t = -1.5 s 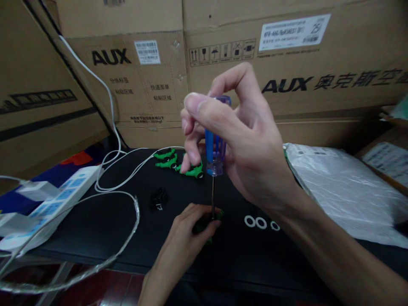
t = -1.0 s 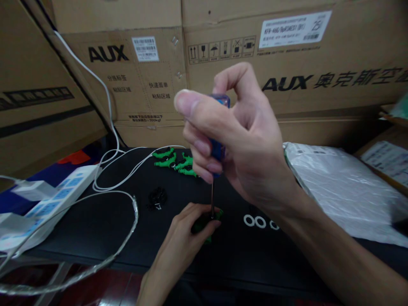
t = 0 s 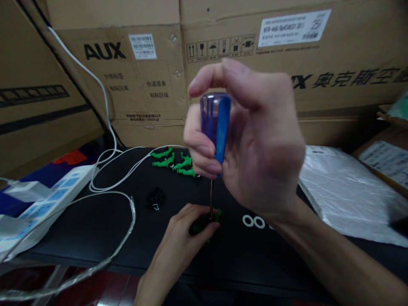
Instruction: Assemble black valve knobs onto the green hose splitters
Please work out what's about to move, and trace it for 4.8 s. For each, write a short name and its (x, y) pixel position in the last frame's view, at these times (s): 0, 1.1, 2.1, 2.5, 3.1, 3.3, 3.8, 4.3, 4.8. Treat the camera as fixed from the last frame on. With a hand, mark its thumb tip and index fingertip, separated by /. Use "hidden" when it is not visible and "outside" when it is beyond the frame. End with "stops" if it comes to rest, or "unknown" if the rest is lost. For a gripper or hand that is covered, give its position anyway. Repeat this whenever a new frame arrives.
blue-handled screwdriver: (214, 153) (214, 157) (216, 157) (211, 161) (214, 156) (207, 162) (207, 165) (206, 167) (207, 169)

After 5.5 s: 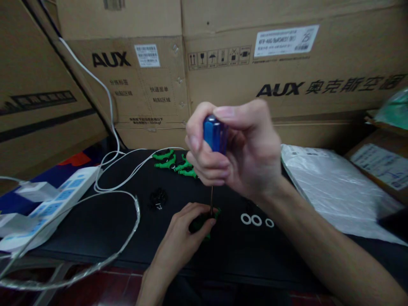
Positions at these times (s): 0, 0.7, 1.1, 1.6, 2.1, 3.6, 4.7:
blue-handled screwdriver: (214, 151) (215, 158) (211, 138) (192, 144) (218, 157) (344, 219) (344, 219)
green Y-shaped hose splitter: (203, 222) (203, 222) (202, 220) (206, 224) (205, 228) (220, 215) (254, 236)
left hand: (212, 219)/(216, 214) (210, 222)/(218, 211) (209, 226)/(216, 215) (211, 230)/(217, 216) (210, 232)/(217, 215) (227, 222)/(228, 209) (238, 198)/(235, 194)
right hand: (203, 114)/(202, 148) (222, 102)/(216, 121) (208, 113)/(202, 155) (188, 115)/(181, 145) (217, 112)/(210, 139) (329, 267)/(304, 243) (264, 216)/(237, 228)

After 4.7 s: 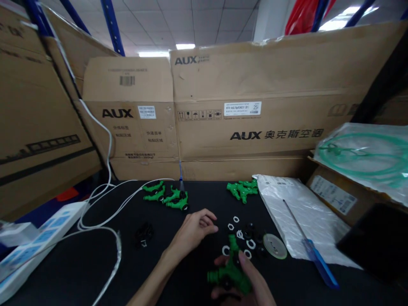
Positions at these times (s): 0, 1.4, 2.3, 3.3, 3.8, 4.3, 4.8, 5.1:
green Y-shaped hose splitter: (231, 271) (196, 271) (201, 277) (205, 281) (189, 272) (223, 269) (217, 274) (213, 277)
left hand: (219, 231)/(217, 227) (205, 240)/(208, 248) (202, 242)/(205, 260) (208, 248)/(211, 257) (206, 234)/(200, 242) (220, 233)/(224, 233) (227, 228)/(227, 228) (208, 230)/(209, 228)
right hand: (238, 248)/(218, 264) (206, 247)/(197, 248) (208, 248)/(198, 256) (212, 245)/(201, 264) outside/(190, 266) (222, 287)/(220, 267) unknown

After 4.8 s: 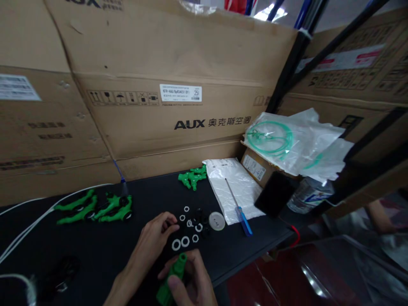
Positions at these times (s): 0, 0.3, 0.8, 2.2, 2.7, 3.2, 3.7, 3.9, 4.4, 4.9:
green Y-shaped hose splitter: (158, 284) (154, 289) (137, 298) hidden hidden (136, 285) (152, 259) (148, 267) (145, 259) (145, 260)
large white washer: (176, 245) (176, 245) (176, 245) (176, 245) (176, 245) (176, 245) (176, 245) (176, 245) (174, 247) (160, 254)
left hand: (176, 223)/(176, 223) (149, 241)/(153, 236) (130, 280)/(130, 277) unknown

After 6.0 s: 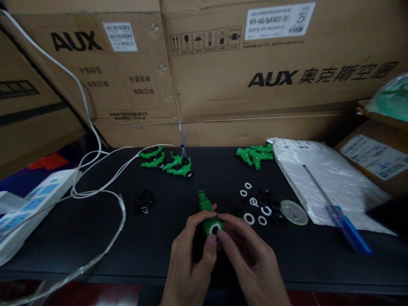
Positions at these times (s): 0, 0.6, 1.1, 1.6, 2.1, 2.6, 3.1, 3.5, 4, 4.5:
green Y-shaped hose splitter: (208, 218) (206, 221) (208, 222) (209, 221) (207, 221) (215, 220) (213, 226) stops
black threaded adapter: (278, 218) (278, 218) (278, 218) (278, 218) (279, 219) (230, 229) (233, 232) (230, 234) stops
left hand: (209, 231)/(214, 217) (207, 237)/(217, 224) (211, 236)/(220, 225) (211, 233)/(219, 222) (210, 231)/(215, 217) (220, 237)/(216, 207) (218, 232)/(208, 200) stops
right hand: (220, 234)/(213, 221) (218, 235)/(214, 236) (222, 239)/(218, 245) (232, 237)/(226, 233) (279, 226)/(280, 214) (236, 241)/(232, 223) (236, 242)/(232, 227) (235, 247)/(230, 227) (235, 246)/(229, 225) (232, 246)/(228, 228)

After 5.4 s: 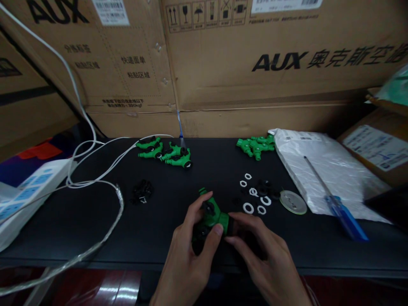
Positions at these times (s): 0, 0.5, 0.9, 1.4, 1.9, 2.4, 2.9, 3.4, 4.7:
green Y-shaped hose splitter: (213, 218) (213, 218) (214, 219) (214, 218) (208, 214) (202, 216) (206, 217) stops
black threaded adapter: (231, 225) (231, 226) (232, 226) (232, 226) (220, 222) (205, 210) (210, 214) (215, 218) (217, 227)
small white washer: (261, 210) (261, 210) (261, 210) (261, 210) (261, 210) (261, 210) (257, 212) (222, 222) (218, 227)
left hand: (217, 227)/(209, 197) (217, 224)/(209, 198) (216, 225)/(207, 198) (217, 226)/(210, 198) (200, 206)/(197, 190) (191, 199)/(196, 190) (195, 202)/(203, 193) (200, 206)/(207, 194) (207, 230)/(210, 193)
right hand: (228, 234)/(227, 219) (228, 235)/(227, 221) (229, 234)/(229, 224) (228, 236)/(228, 219) (250, 221)/(242, 215) (258, 215)/(257, 205) (260, 217)/(256, 210) (236, 237)/(222, 229) (227, 229)/(213, 211)

